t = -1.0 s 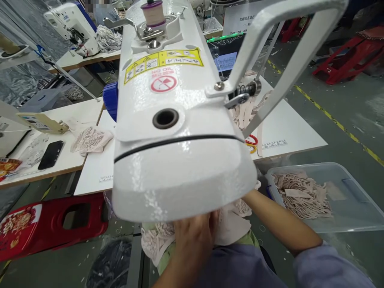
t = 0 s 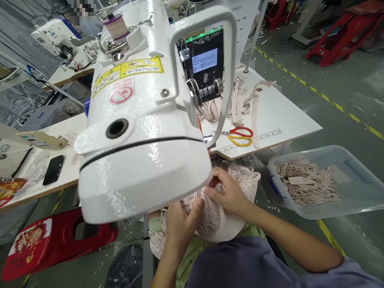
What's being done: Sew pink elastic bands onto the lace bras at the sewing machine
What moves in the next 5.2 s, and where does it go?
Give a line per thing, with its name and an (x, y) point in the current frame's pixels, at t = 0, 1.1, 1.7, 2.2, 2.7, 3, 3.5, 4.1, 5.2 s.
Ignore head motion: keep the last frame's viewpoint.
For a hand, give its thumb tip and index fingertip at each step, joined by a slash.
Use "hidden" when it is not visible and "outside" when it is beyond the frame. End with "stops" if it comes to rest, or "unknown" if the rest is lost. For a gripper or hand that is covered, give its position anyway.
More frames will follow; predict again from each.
pale pink lace bra: (211, 218) (207, 234) (182, 285) (183, 265) (216, 258) (219, 251) (182, 234) (180, 250) (176, 240)
left hand: (197, 197)/(187, 195) (193, 209)/(194, 213) outside (128, 248)/(123, 260) (192, 245)/(186, 260) (191, 239)/(191, 244) (179, 253)/(200, 241) (196, 270)/outside (188, 246)/(192, 234)
right hand: (204, 188)/(206, 182) (217, 236)/(225, 243) (216, 255)/(224, 257) (194, 245)/(198, 242) (191, 243)/(194, 246) (196, 236)/(200, 242) (183, 242)/(184, 242) (199, 279)/(196, 268) (192, 239)/(191, 246)

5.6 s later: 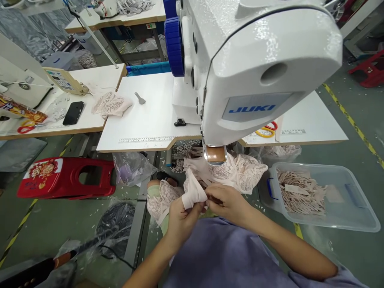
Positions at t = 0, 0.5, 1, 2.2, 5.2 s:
pale pink lace bra: (193, 190) (194, 184) (204, 182) (210, 181) (209, 171)
left hand: (203, 200)/(206, 207) (204, 192)/(204, 188) (216, 194)/(216, 192) (190, 195)/(195, 173) (217, 167)/(215, 152)
right hand: (209, 200)/(204, 204) (211, 193)/(209, 196) (221, 194)/(223, 191) (230, 182)/(224, 180) unknown

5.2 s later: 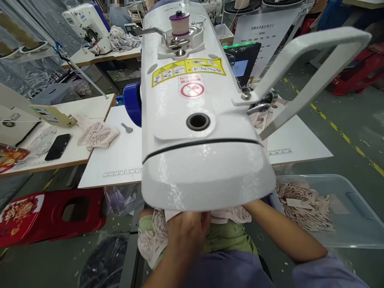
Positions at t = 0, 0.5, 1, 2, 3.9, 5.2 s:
pale pink lace bra: (195, 214) (187, 214) (186, 212) (230, 257) (202, 225) (182, 235)
red and yellow scissors: (253, 150) (253, 150) (253, 150) (253, 150) (254, 189) (213, 241)
left hand: (204, 207)/(200, 190) (209, 208)/(204, 186) (204, 210)/(202, 187) (215, 264)/(220, 242) (187, 209)/(189, 215) (184, 220)/(184, 234)

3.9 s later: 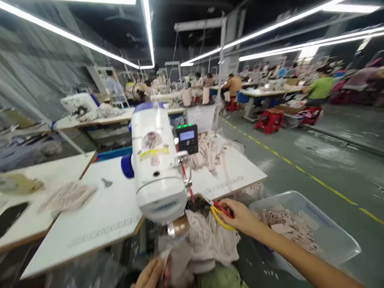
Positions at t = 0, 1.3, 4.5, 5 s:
pale pink lace bra: (183, 262) (163, 275) (174, 241) (174, 242)
red and yellow scissors: (220, 212) (196, 280) hidden hidden
left hand: (168, 246)/(171, 256) (164, 255)/(166, 277) (184, 244)/(179, 223) (186, 245)/(180, 225)
right hand: (221, 214)/(217, 210) outside/(187, 266) unknown

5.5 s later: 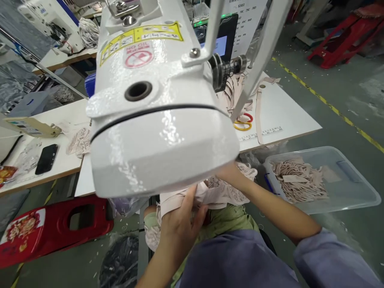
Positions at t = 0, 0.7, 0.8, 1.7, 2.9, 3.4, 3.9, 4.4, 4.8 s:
pale pink lace bra: (189, 198) (185, 192) (184, 193) (210, 202) hidden (239, 174) (221, 177) stops
pale pink lace bra: (152, 230) (152, 230) (152, 230) (152, 230) (152, 230) (152, 230) (149, 247) (205, 285) (246, 246)
left hand: (200, 205)/(193, 182) (204, 204)/(197, 182) (204, 203)/(197, 181) (238, 263)/(230, 226) unknown

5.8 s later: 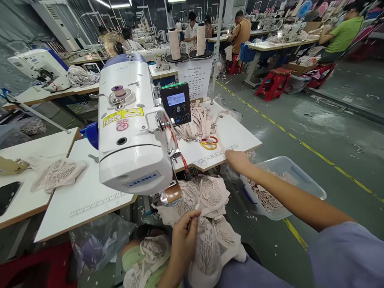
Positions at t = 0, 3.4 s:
pale pink lace bra: (213, 248) (198, 238)
left hand: (194, 216)/(200, 214) (170, 201)/(175, 196)

